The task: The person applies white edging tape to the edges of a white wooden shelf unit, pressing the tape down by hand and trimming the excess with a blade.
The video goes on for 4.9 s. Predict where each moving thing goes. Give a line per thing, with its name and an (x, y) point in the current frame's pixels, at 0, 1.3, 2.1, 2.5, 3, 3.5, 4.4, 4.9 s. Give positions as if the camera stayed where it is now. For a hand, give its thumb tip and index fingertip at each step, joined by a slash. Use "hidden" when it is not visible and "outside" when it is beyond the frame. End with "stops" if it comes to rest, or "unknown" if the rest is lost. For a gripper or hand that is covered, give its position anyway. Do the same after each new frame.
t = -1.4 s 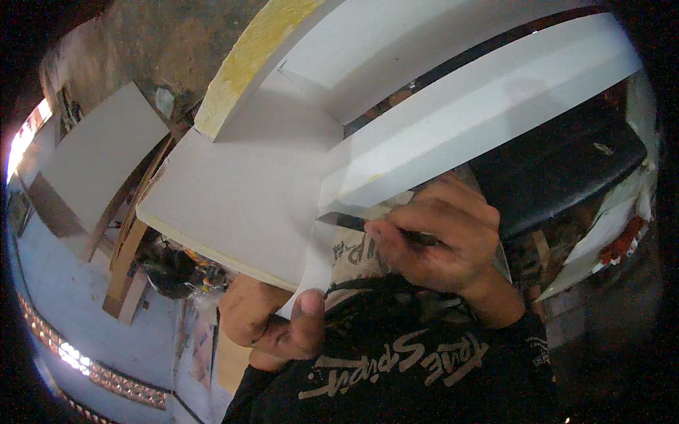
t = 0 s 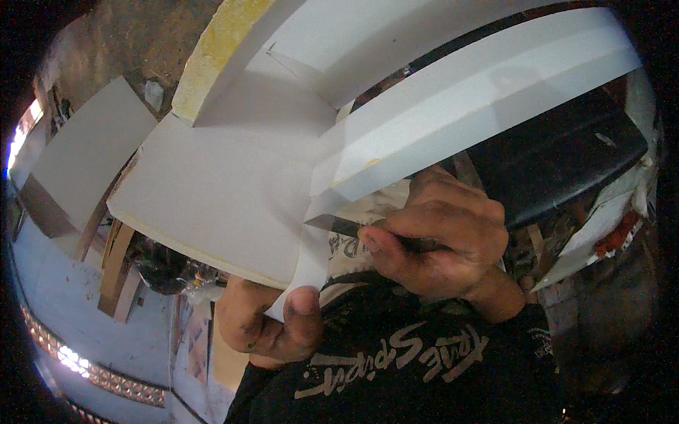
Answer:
steel cutter blade: (342, 226) (409, 229) (402, 272) (352, 250) (412, 269) (535, 342) (633, 286) hidden
long white edging tape strip: (309, 267) (299, 259) (288, 252) (297, 259) (284, 279) outside (39, 261) hidden
left hand: (301, 289)/(277, 273) (285, 282)/(286, 270) (274, 276)/(279, 276) (280, 276)/(286, 277) (261, 308)/(265, 289) outside/(193, 423) unknown
right hand: (361, 231)/(393, 231) (421, 230)/(441, 228) (376, 222)/(396, 227) (349, 229)/(362, 238) (405, 239)/(415, 252) (527, 250)/(517, 255) (605, 227)/(608, 209) unknown

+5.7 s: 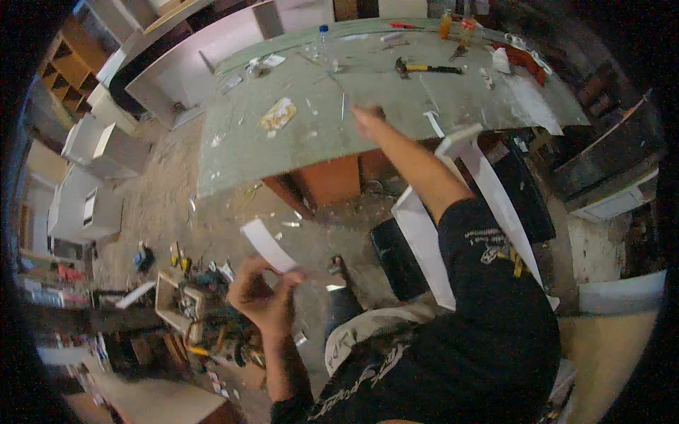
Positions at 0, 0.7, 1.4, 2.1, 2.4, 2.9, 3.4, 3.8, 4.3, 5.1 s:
long white edging tape strip: (292, 269) (400, 223) (465, 244) (466, 222) (470, 221) (465, 220) (465, 218) (464, 217) (457, 227) (472, 228)
left hand: (295, 271)/(271, 265) (402, 188)/(390, 166) (443, 198)/(436, 203) (436, 179)/(426, 174) (435, 171)/(427, 175) (430, 169)/(423, 172) (428, 166)/(421, 169) (426, 166)/(420, 170) (436, 181)/(435, 172) (425, 175)/(443, 174)
right hand: (345, 117)/(349, 122) (397, 268)/(411, 260) (493, 319)/(503, 306) (497, 284)/(505, 271) (500, 281)/(506, 267) (494, 274)/(501, 261) (494, 274)/(500, 264) (494, 274)/(499, 260) (492, 272)/(497, 260) (489, 269)/(495, 259)

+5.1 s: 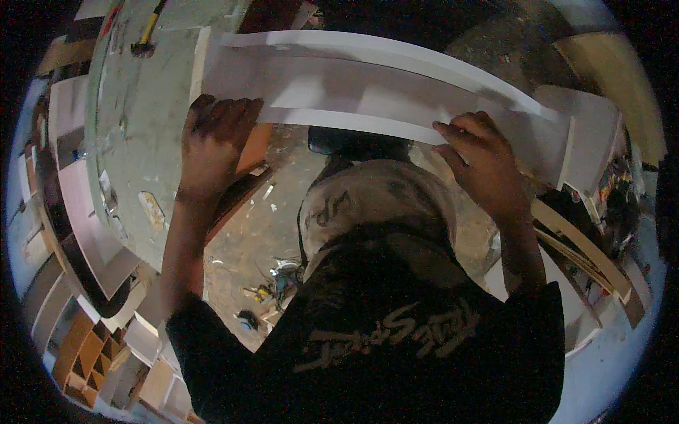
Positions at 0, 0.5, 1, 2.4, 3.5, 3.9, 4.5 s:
long white edging tape strip: (366, 123) (393, 127) (430, 136) (420, 134) (427, 135) (441, 140) (447, 145)
left hand: (244, 129)/(258, 101) (301, 131)/(318, 98) (405, 146)/(432, 117) (352, 132)/(381, 103) (365, 132)/(405, 106) (401, 141)/(437, 114) (420, 147)/(445, 125)
right hand: (443, 151)/(442, 128) (444, 153)/(446, 129) (442, 155)/(442, 134) (463, 156)/(464, 134) (471, 156)/(476, 137) (470, 159)/(475, 140) (467, 165)/(469, 142)

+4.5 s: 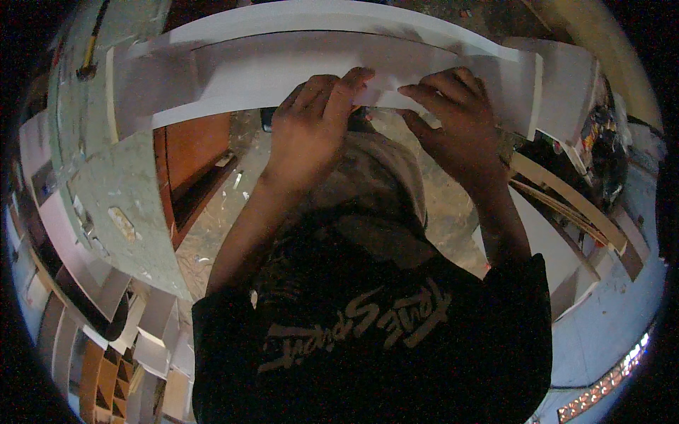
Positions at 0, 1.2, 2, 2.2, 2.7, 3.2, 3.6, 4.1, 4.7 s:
long white edging tape strip: (380, 98) (431, 101) (368, 93) (366, 90) (367, 93) (361, 95) (355, 95) (317, 99) (379, 99)
left hand: (348, 106)/(369, 74) (395, 103)/(423, 68) (454, 115)/(484, 85) (454, 114)/(478, 83) (454, 114)/(479, 86) (452, 123)/(475, 100) (438, 117)/(467, 92) (411, 121)/(432, 83) (269, 105)/(265, 68)
right hand: (411, 117)/(408, 90) (507, 139)/(516, 119) (505, 125)/(504, 109) (502, 124)/(502, 109) (497, 125)/(496, 113) (485, 129)/(485, 112) (482, 130)/(477, 107) (486, 133)/(476, 104) (458, 124)/(460, 96)

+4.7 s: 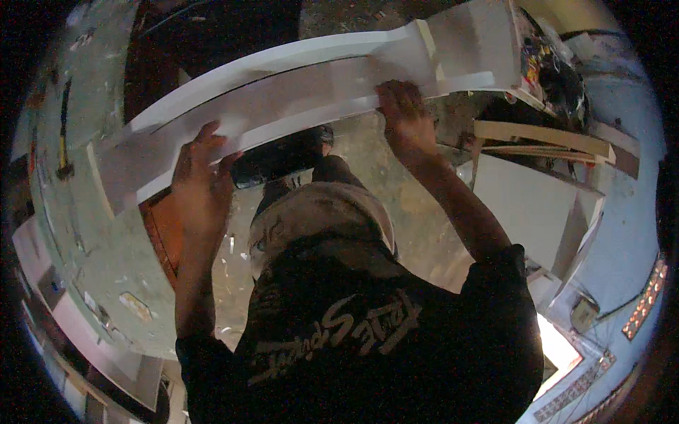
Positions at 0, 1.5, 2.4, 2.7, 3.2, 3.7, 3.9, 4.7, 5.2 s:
long white edging tape strip: (313, 117) (270, 135) (294, 126) (277, 137) (279, 132) (301, 122) (288, 131) (295, 115) (295, 115)
left hand: (228, 153)/(215, 124) (158, 202)/(147, 178) (212, 170)/(204, 141) (252, 164)/(243, 126) (177, 207)/(137, 181) (154, 192)/(128, 171) (157, 195)/(130, 176) (141, 273)/(131, 283) (130, 265)/(114, 264)
right hand: (392, 111)/(381, 86) (395, 110)/(386, 88) (385, 113)/(375, 94) (298, 144)/(281, 119) (176, 214)/(159, 196) (365, 128)/(378, 86) (374, 128)/(387, 85) (262, 195)/(242, 164) (249, 232)/(234, 213)

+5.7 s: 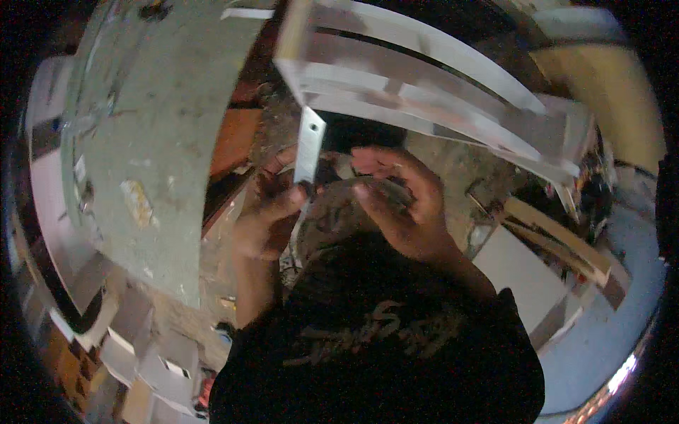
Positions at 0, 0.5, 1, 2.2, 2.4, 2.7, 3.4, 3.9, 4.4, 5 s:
steel cutter blade: (309, 157) (486, 197) (518, 212) (519, 165) (510, 158) (528, 164) (536, 172) (532, 180) (535, 180) (538, 174)
long white edging tape strip: (440, 114) (440, 114) (440, 114) (449, 88) (456, 97) stops
left hand: (296, 190)/(300, 147) (453, 192)/(476, 149) (504, 200)/(526, 199) (549, 131)/(567, 124) (557, 144)/(575, 130) (562, 152)/(578, 137) (559, 143)/(565, 137) (559, 141)/(566, 135) (561, 138)/(569, 133) (558, 134)/(566, 129)
right hand: (359, 189)/(364, 155) (483, 220)/(503, 202) (514, 226)/(499, 227) (522, 180)/(513, 175) (518, 172)/(507, 171) (531, 178)/(523, 174) (537, 185)/(532, 173) (528, 194)/(524, 183) (533, 196)/(529, 185) (539, 188)/(534, 179)

